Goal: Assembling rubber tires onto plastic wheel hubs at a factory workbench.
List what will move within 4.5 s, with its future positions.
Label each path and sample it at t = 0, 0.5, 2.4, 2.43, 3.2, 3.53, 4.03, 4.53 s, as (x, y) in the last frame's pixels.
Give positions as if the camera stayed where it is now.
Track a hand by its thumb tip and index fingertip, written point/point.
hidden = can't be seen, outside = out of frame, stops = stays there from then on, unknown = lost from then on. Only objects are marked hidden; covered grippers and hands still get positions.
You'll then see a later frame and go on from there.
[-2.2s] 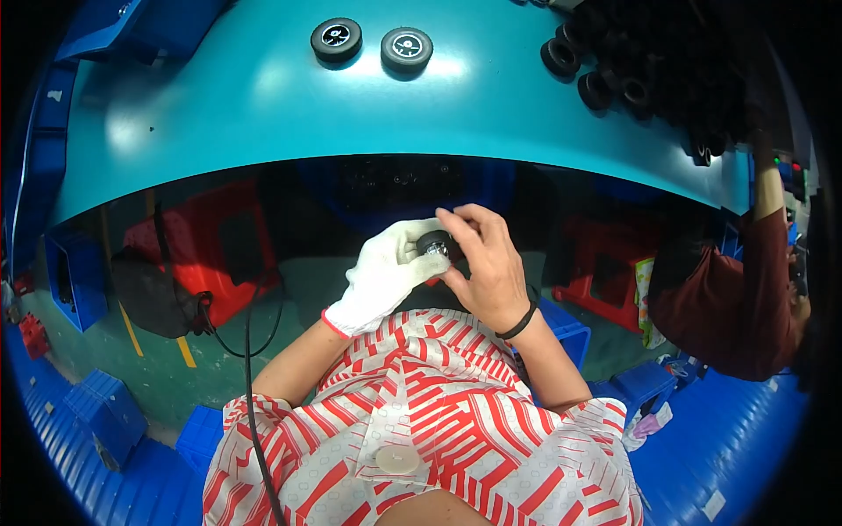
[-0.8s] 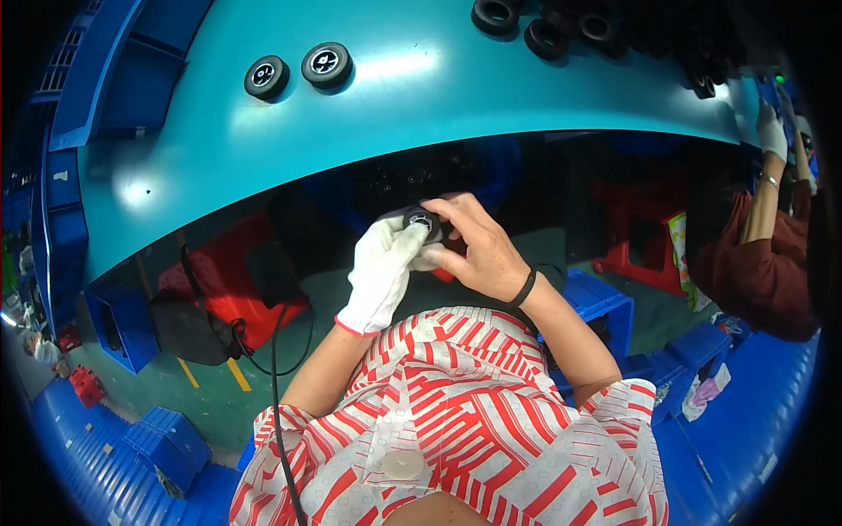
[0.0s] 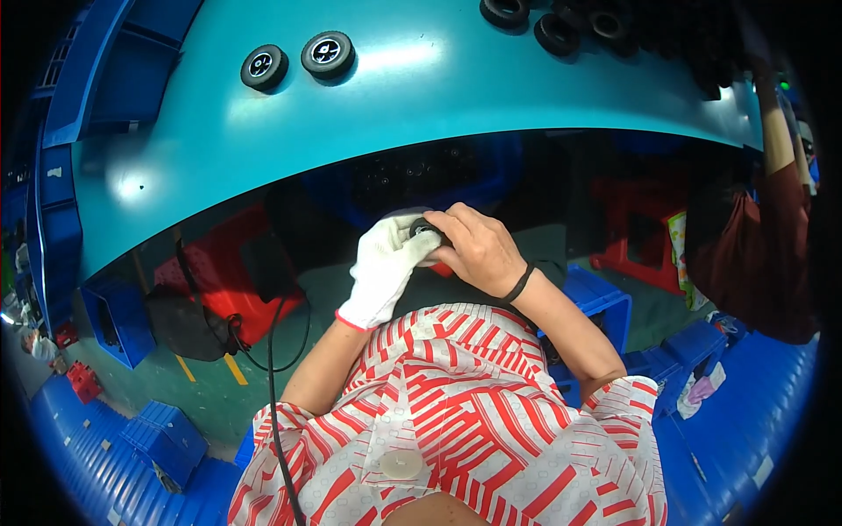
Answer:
right hand: (438, 247)/(431, 213) (434, 251)/(445, 209) (433, 258)/(433, 217) (431, 259)/(432, 217) (447, 242)/(433, 216) (435, 258)/(436, 223) (427, 262)/(423, 223) (429, 251)/(431, 218)

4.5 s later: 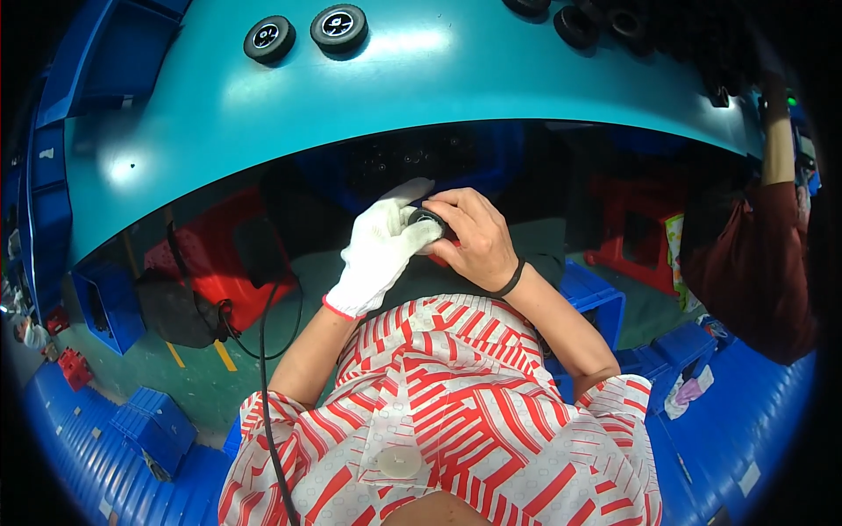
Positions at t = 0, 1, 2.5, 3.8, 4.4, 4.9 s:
black rubber tire: (576, 28) (576, 28) (576, 28) (576, 28) (539, 54) (441, 215)
left hand: (433, 224)/(422, 190) (431, 222)/(426, 188) (416, 210)/(419, 190) (379, 199)/(383, 183) (406, 200)/(410, 186) (454, 248)/(425, 172)
right hand: (429, 239)/(433, 205) (429, 246)/(429, 199) (433, 240)/(435, 197) (461, 192)/(475, 158) (553, 89)/(550, 65) (476, 203)/(444, 210)

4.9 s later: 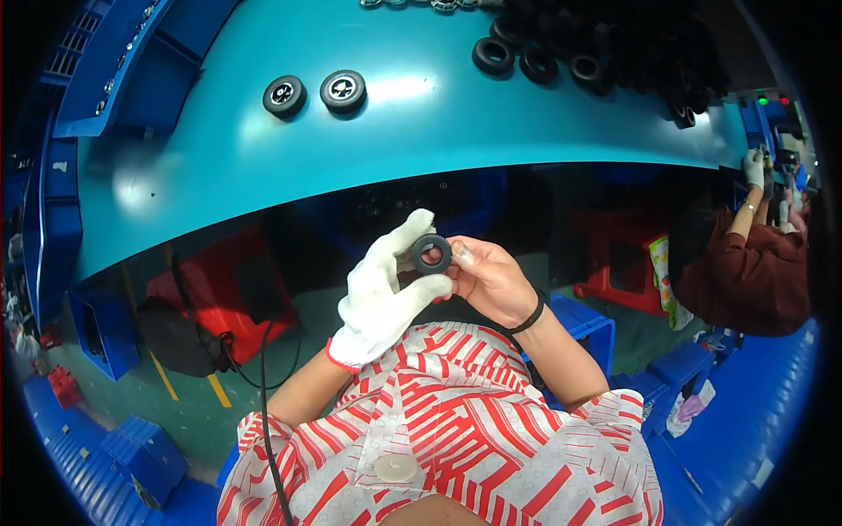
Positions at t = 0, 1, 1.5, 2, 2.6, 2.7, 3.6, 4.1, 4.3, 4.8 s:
black rubber tire: (432, 254) (417, 249) (412, 247) (400, 256) (409, 235) (409, 238) (388, 222) (423, 243) (422, 242) (414, 245)
chrome wheel hub: hidden hidden hidden (400, 2) (452, 100) (454, 100) (420, 70) (436, 241) (434, 241) (422, 248)
left hand: (444, 283)/(418, 217) (411, 264)/(407, 227) (404, 258)/(405, 226) (393, 261)/(395, 233) (404, 241)/(406, 219) (404, 241)/(406, 219) (378, 233)/(381, 205) (406, 244)/(417, 220) (404, 242)/(414, 220) (423, 258)/(410, 221)
right hand: (462, 242)/(434, 250) (428, 272)/(435, 227) (425, 270)/(430, 229) (420, 19)/(415, 6) (473, 96)/(463, 84) (472, 93)/(464, 83) (430, 99)/(429, 72) (442, 258)/(444, 225) (440, 258)/(440, 228) (432, 263)/(429, 225)

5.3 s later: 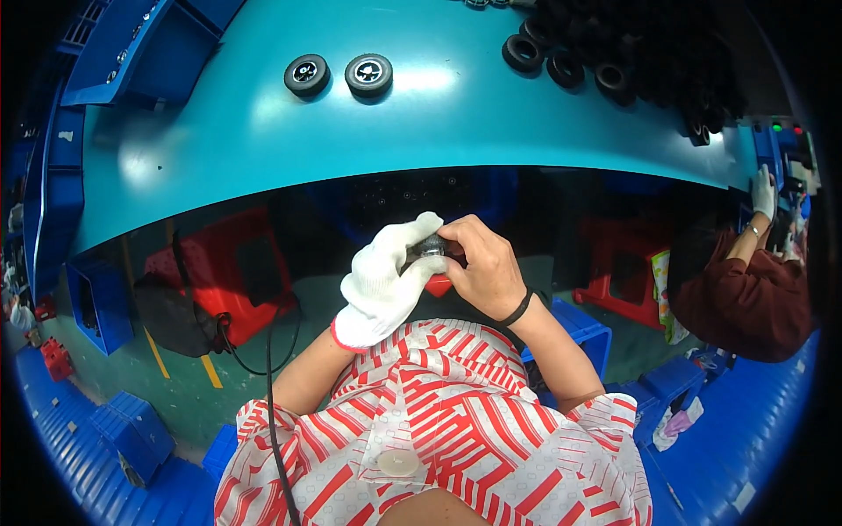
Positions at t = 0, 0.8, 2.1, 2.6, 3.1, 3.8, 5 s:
left hand: (440, 258)/(430, 222) (434, 240)/(430, 220) (430, 251)/(435, 233) (427, 243)/(427, 220) (419, 243)/(429, 225) (429, 248)/(431, 228) (432, 251)/(431, 227)
right hand: (452, 254)/(445, 228) (436, 254)/(444, 226) (430, 272)/(432, 230) (427, 259)/(431, 227) (448, 257)/(439, 219) (430, 264)/(436, 228) (426, 267)/(438, 233)

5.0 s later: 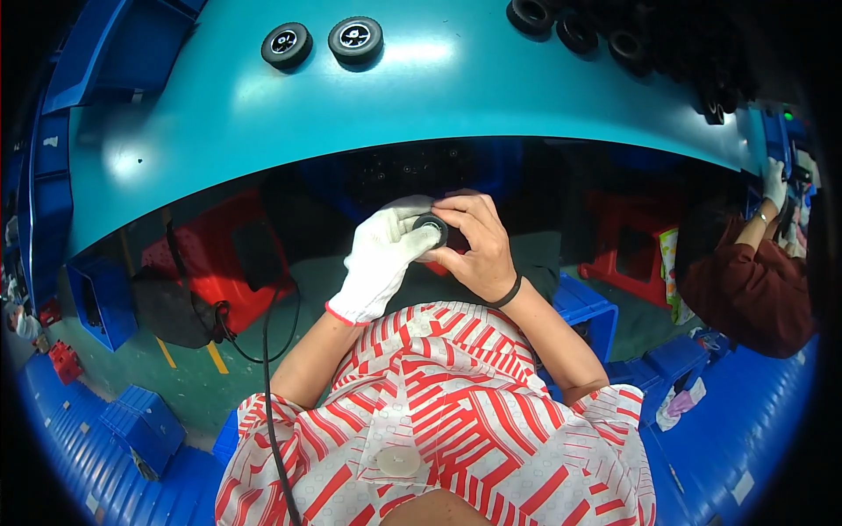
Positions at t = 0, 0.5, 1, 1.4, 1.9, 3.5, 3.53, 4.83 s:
black rubber tire: (430, 231) (443, 223) (444, 224) (456, 220) (446, 226) (464, 198) (465, 198) hidden
chrome wheel hub: (430, 231) (444, 223) (444, 224) (456, 220) (446, 226) (462, 200) (464, 200) hidden
black rubber tire: (578, 34) (578, 34) (578, 34) (578, 34) (578, 34) (578, 34) (578, 34) (579, 51)
left hand: (434, 229)/(432, 203) (439, 235)/(437, 206) (433, 232)/(427, 201) (383, 202)/(390, 195) (391, 208)/(396, 193) (407, 215)/(387, 156) (398, 190)/(371, 121) (451, 230)/(460, 197)
right hand: (428, 246)/(440, 210) (443, 244)/(449, 205) (439, 244)/(443, 201) (488, 213)/(443, 207) (479, 215)/(430, 212) (463, 197)/(469, 187) (465, 193)/(470, 185) (572, 76)/(582, 62)

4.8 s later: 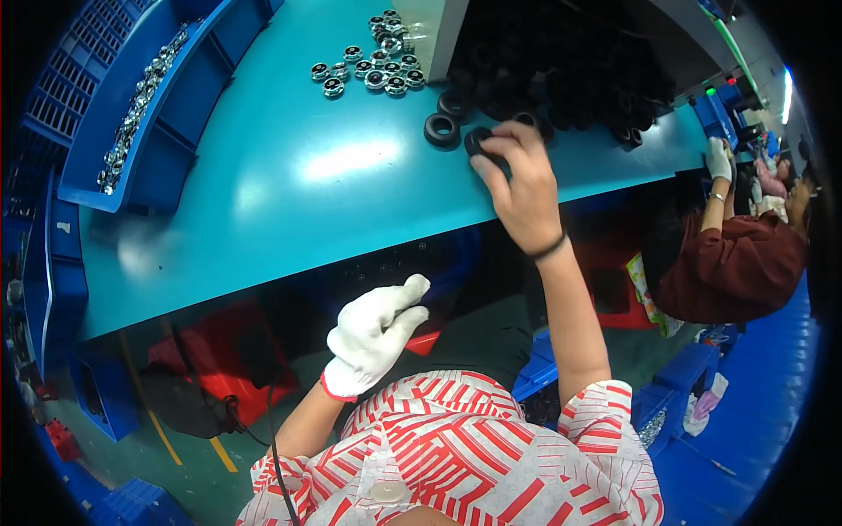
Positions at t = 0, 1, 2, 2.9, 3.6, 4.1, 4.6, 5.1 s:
black rubber tire: (482, 143) (392, 301) (367, 298) (393, 310) (396, 312) (402, 328) (404, 336) (397, 315)
chrome wheel hub: hidden hidden (376, 165) (400, 314) (398, 315) (402, 327) (405, 338) (398, 316)
left hand: (414, 312)/(415, 285) (394, 321)/(380, 278) (354, 304)/(367, 280) (408, 320)/(384, 282) (403, 318)/(393, 298) (406, 337)/(395, 313) (410, 337)/(405, 325) (396, 319)/(403, 310)
right hand: (481, 165)/(486, 151) (404, 316)/(404, 303) (390, 185)/(386, 158) (417, 324)/(405, 293) (416, 316)/(406, 297) (416, 332)/(410, 316) (416, 345)/(403, 317) (413, 320)/(406, 297)

